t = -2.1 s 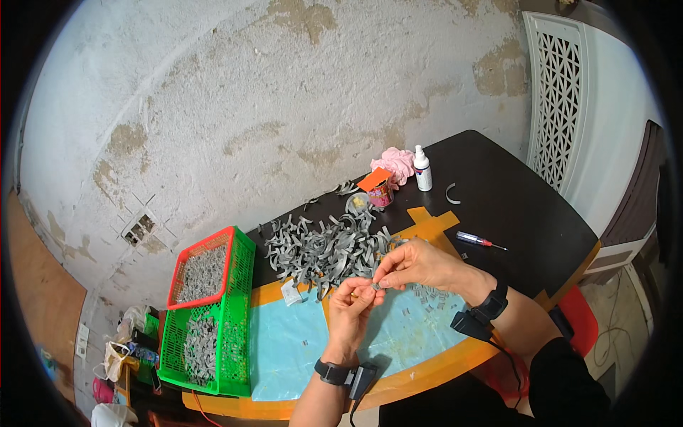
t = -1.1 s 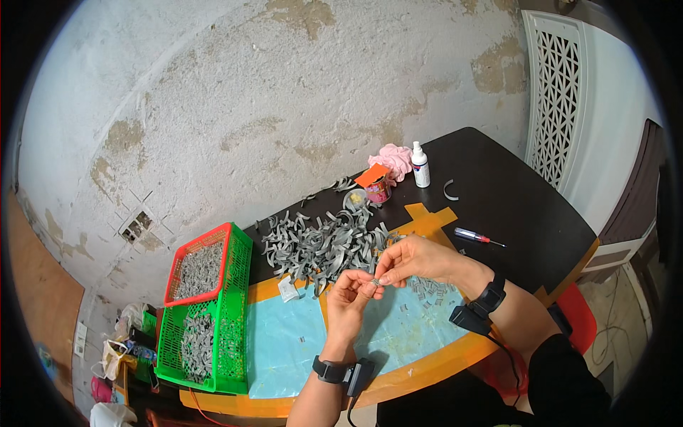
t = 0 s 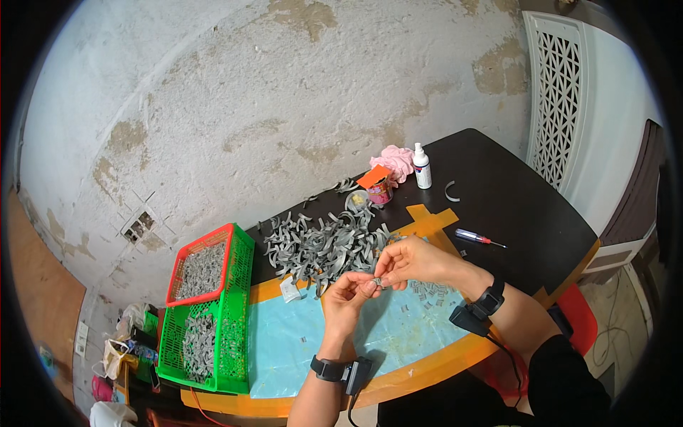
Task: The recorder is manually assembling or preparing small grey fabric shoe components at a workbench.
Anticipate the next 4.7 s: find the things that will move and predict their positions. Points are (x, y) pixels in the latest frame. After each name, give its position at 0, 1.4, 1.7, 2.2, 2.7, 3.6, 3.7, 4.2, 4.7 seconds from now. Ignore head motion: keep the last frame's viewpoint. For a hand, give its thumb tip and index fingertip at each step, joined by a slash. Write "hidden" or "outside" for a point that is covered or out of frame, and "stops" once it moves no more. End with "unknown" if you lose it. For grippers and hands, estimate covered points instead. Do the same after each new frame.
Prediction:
small grey fabric strip with metal buckle: (378, 281) (383, 285) (382, 285) (382, 284) (379, 289) (372, 276) (375, 275) (373, 281) (387, 293)
left hand: (374, 283)/(373, 276) (379, 285)/(380, 279) (379, 287)/(380, 281) (380, 285)/(381, 280) (376, 283)/(378, 280) (371, 281)/(364, 271) (374, 283)/(370, 275) (372, 284)/(371, 283) (384, 297)/(382, 294)
right hand: (385, 279)/(384, 277) (393, 283)/(391, 282) (389, 283)/(389, 281) (390, 283)/(388, 281) (385, 283)/(382, 284) (383, 281)/(376, 271) (382, 279)/(376, 271) (379, 283)/(376, 280) (391, 288)/(391, 291)

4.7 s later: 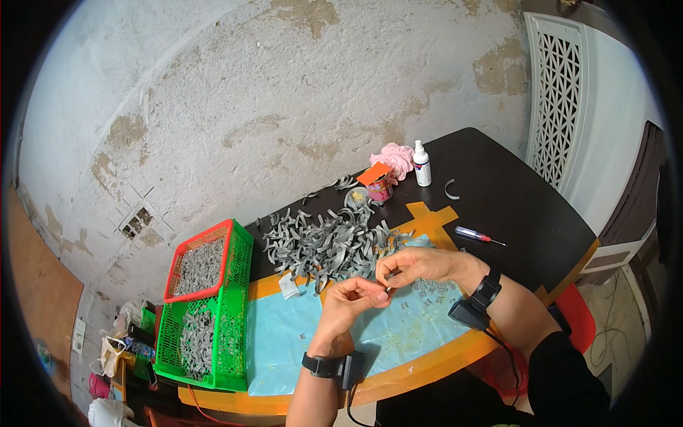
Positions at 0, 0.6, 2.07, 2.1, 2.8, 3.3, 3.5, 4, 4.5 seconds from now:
small grey fabric strip with metal buckle: (386, 289) (377, 280) (376, 273) (376, 273) (372, 273) (371, 274) (372, 273) (370, 277) (367, 279)
left hand: (384, 294)/(382, 290) (381, 285)/(374, 275) (375, 281)/(373, 271) (375, 281)/(373, 271) (374, 282)/(370, 270) (371, 279)/(368, 268) (372, 279)/(369, 268) (373, 283)/(369, 273) (374, 284)/(367, 275)
right hand: (390, 285)/(391, 287) (388, 279)/(384, 280) (382, 276)/(383, 263) (382, 275)/(383, 263) (382, 274)/(378, 261) (379, 276)/(378, 261) stops

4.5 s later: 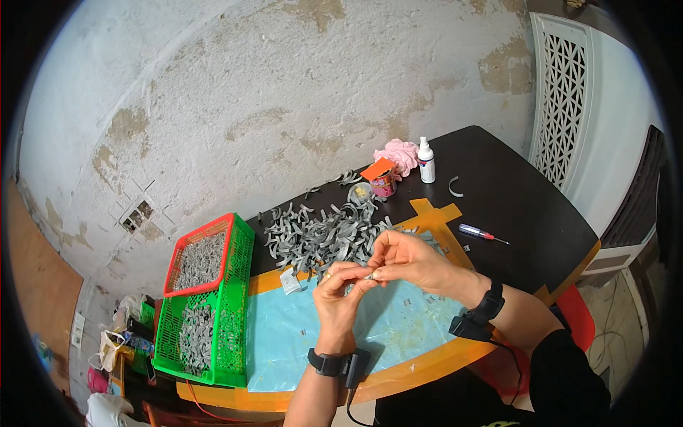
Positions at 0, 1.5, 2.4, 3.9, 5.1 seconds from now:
right hand: (380, 273)/(379, 260) (382, 268)/(382, 256) (384, 274)/(380, 257) (384, 276)/(387, 255) (385, 273)/(379, 275)

